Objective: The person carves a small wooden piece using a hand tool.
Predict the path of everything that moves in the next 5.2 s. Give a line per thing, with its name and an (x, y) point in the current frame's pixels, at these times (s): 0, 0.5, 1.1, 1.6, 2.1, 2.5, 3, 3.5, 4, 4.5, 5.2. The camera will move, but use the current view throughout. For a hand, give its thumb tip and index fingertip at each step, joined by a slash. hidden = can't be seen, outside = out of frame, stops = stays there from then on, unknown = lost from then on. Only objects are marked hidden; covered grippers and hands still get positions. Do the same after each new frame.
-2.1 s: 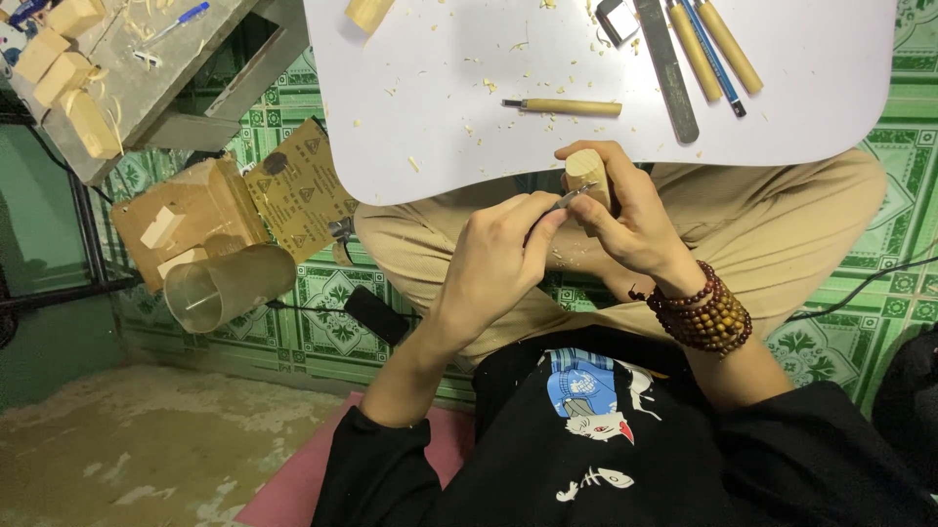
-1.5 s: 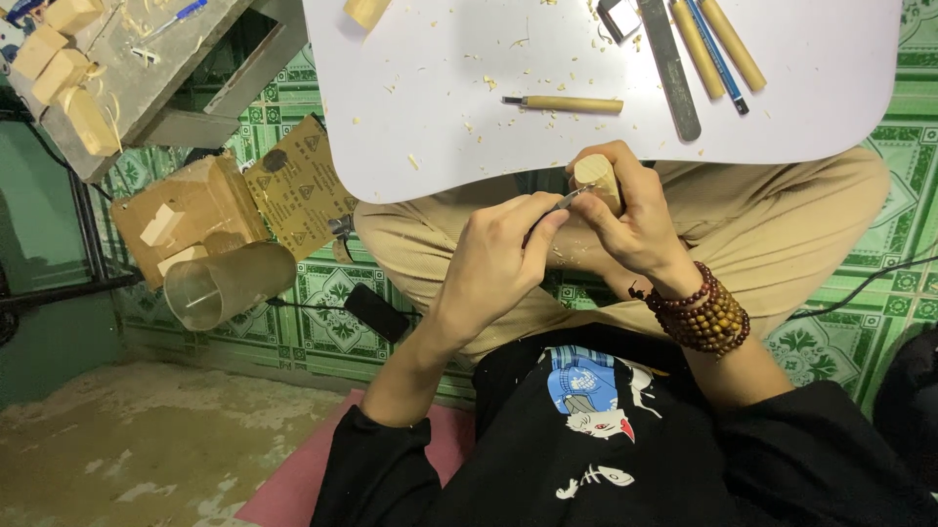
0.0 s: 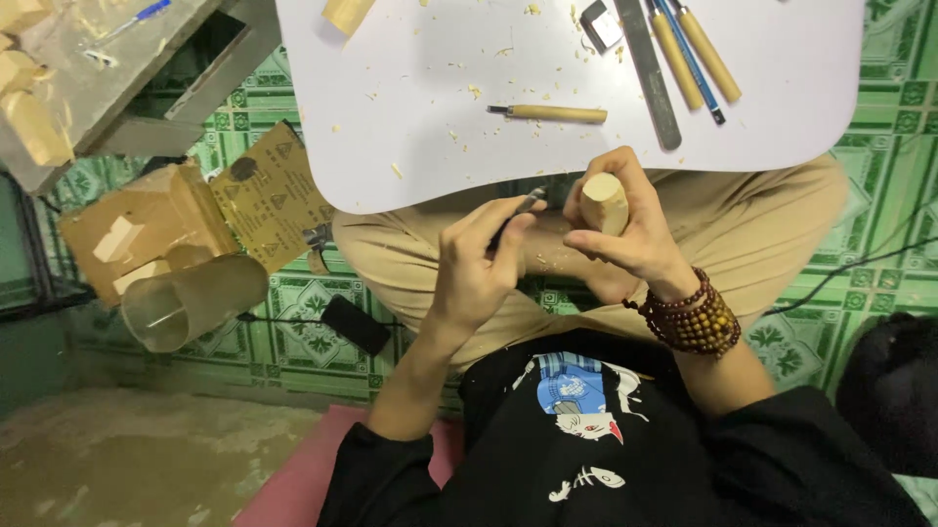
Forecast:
small faceted wooden cylinder: (604, 202) (579, 182) (574, 166) (571, 157) (584, 172) (591, 187) (588, 183) (587, 188) (589, 199) (622, 216) (631, 228)
dark-handled metal carving knife: (525, 205) (509, 207) (528, 185) (541, 175) (555, 189) (557, 199) (559, 206) (557, 207) (554, 208) (588, 236) (593, 241)
left hand: (524, 211)/(543, 206) (513, 207)/(523, 200) (519, 189)/(529, 194) (535, 184)/(537, 193) (551, 193)/(551, 211) (555, 207)/(552, 218) (553, 210)/(552, 231) (554, 212)/(553, 230) (554, 213)/(558, 219) (583, 243)/(592, 247) (590, 245)/(594, 254)
right hand: (564, 234)/(586, 183) (556, 207)/(556, 164) (542, 202)/(545, 139) (551, 178)/(555, 122) (566, 188)/(563, 156) (569, 201)/(569, 182) (569, 218)/(569, 157) (567, 211)/(570, 171) (565, 205)/(570, 186) (603, 234)/(607, 186) (617, 241)/(616, 202)

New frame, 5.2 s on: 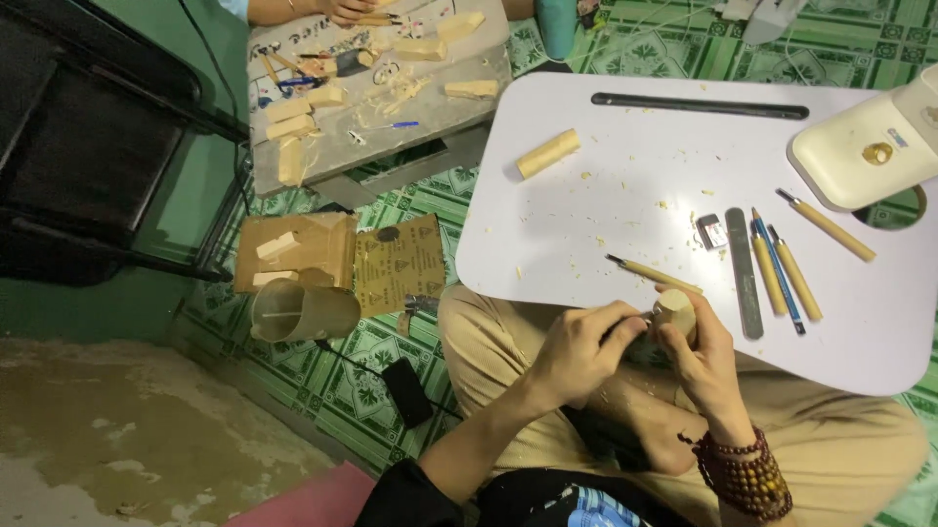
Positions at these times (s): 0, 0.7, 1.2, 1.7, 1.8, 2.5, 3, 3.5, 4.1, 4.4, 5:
small faceted wooden cylinder: (674, 313) (634, 253) (636, 261) (636, 268) (635, 271) (635, 274) (634, 280) (641, 280) (637, 284) (632, 293) (631, 285)
dark-handled metal carving knife: (642, 318) (606, 274) (611, 280) (614, 283) (613, 284) (616, 290) (615, 291) (619, 296) (616, 298) stops
left hand: (640, 320)/(641, 329) (603, 275)/(607, 283) (608, 281)/(612, 286) (613, 290)/(618, 286) (612, 289)/(616, 286) (613, 293)/(620, 294) (613, 295)/(620, 292) (615, 301)/(623, 298) (612, 305)/(621, 295) (610, 303)/(619, 293) (608, 306)/(616, 304)
right hand: (660, 323)/(662, 288) (610, 273)/(612, 227) (610, 279)/(616, 245) (610, 282)/(615, 258) (610, 281)/(614, 263) (608, 293)/(617, 262) (610, 286)/(620, 275) (607, 305)/(617, 272) (604, 300)/(617, 273) (604, 297)/(609, 287) (605, 304)/(618, 270)

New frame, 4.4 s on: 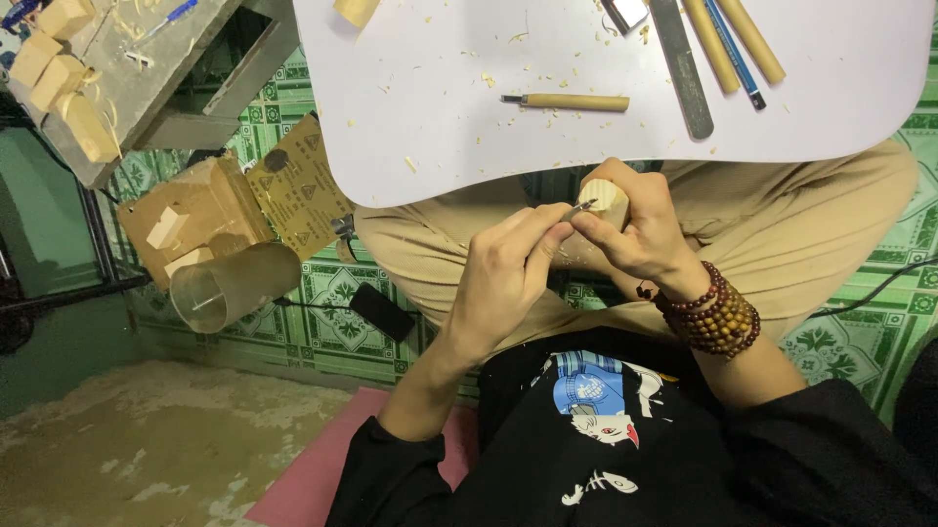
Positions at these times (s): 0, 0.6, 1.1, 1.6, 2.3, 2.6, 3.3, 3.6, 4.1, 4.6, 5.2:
left hand: (568, 224)/(580, 210) (566, 228)/(579, 223) (565, 228)/(575, 216) (576, 236)/(588, 229) (577, 235)/(584, 223) (566, 230)/(577, 222) (563, 221)/(574, 221) (566, 220)/(574, 220) (573, 226)/(580, 229) stops
right hand: (571, 215)/(578, 201) (572, 223)/(585, 178) (573, 226)/(582, 203) (578, 238)/(580, 193) (575, 223)/(585, 223) (588, 215)/(603, 175) (596, 214)/(574, 162) (577, 219)/(572, 158) (576, 221)/(578, 170) (583, 229)/(585, 191) (577, 228)/(578, 201)

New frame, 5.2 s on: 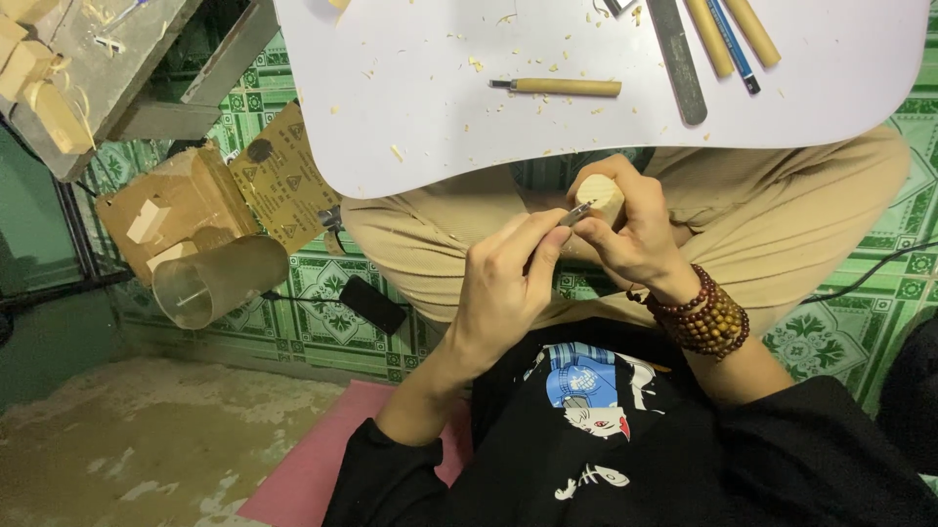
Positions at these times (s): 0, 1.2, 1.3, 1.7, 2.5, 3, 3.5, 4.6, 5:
dark-handled metal carving knife: (570, 218) (572, 217) (577, 222) (579, 224) (572, 220) (578, 226) (577, 229) (576, 225) (572, 238)
right hand: (569, 219)/(570, 191) (574, 218)/(581, 191) (578, 232)/(581, 184) (573, 232)/(575, 183) (575, 223)/(578, 204) (571, 237)/(580, 186) (576, 237)/(581, 186) (583, 239)/(586, 193) (574, 238)/(581, 179)

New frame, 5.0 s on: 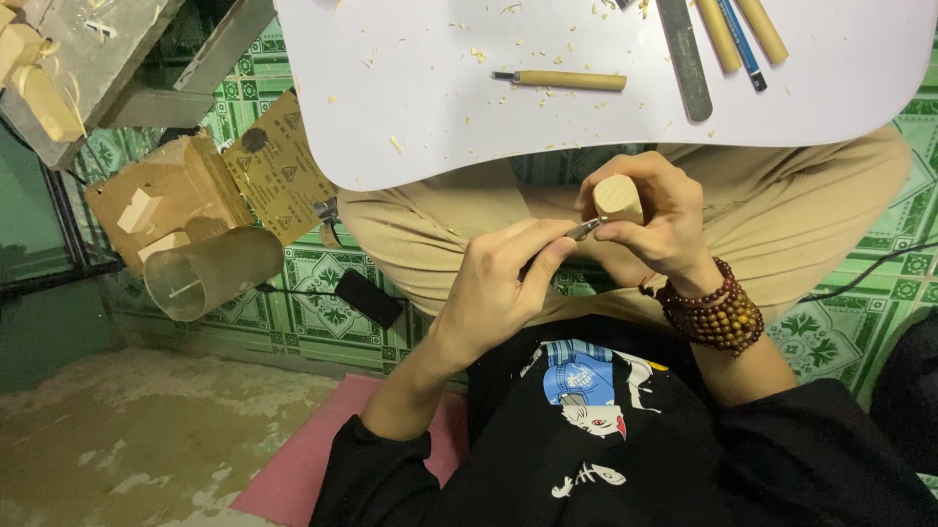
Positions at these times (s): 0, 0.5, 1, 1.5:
right hand: (577, 233)/(584, 173) (582, 240)/(586, 162) (582, 228)/(594, 180) (586, 224)/(591, 202)

